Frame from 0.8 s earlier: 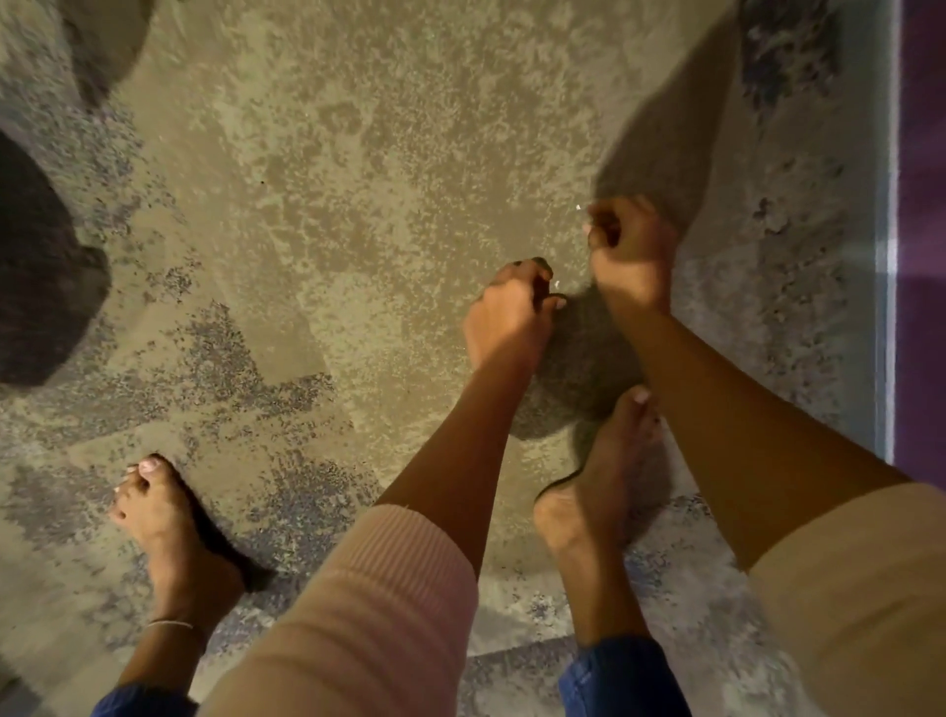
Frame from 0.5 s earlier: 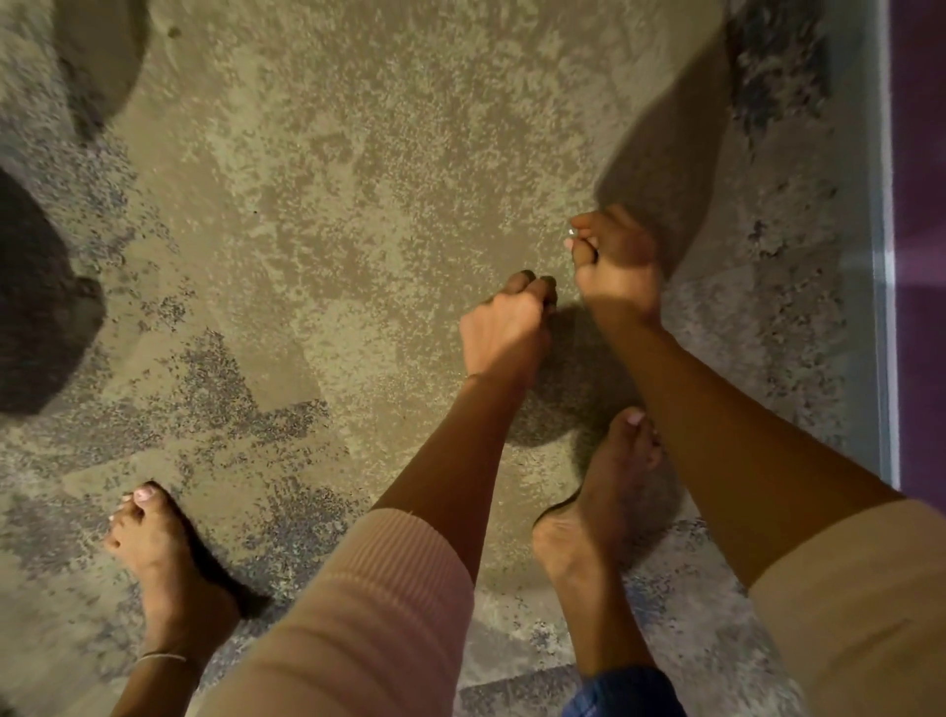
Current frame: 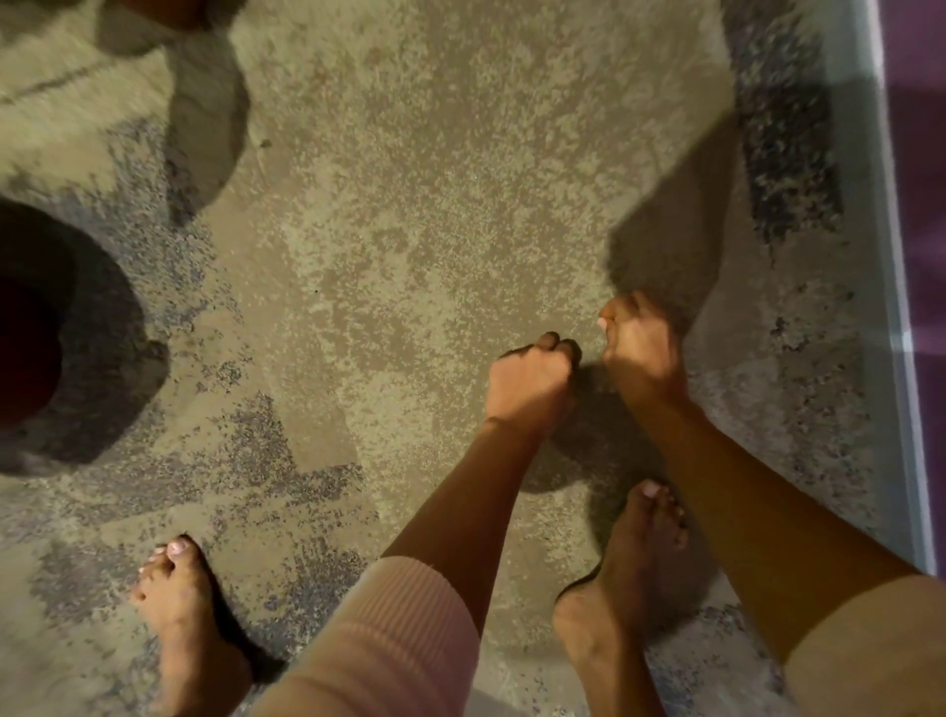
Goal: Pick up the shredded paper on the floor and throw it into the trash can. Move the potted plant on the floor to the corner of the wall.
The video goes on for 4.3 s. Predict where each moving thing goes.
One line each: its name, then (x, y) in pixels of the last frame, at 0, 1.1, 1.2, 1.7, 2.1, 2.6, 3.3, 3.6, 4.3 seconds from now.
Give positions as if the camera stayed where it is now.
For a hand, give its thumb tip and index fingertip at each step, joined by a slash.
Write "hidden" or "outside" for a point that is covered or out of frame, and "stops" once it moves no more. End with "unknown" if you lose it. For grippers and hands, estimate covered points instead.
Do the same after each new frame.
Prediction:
small white paper scrap: hidden (116, 417) (5, 432) outside outside hidden hidden hidden hidden
left hand: (565, 366)/(569, 353) (107, 385)/(123, 391) outside/(18, 407) outside outside unknown
right hand: (614, 322)/(610, 316) (266, 339)/(253, 344) (158, 339)/(149, 344) outside unknown

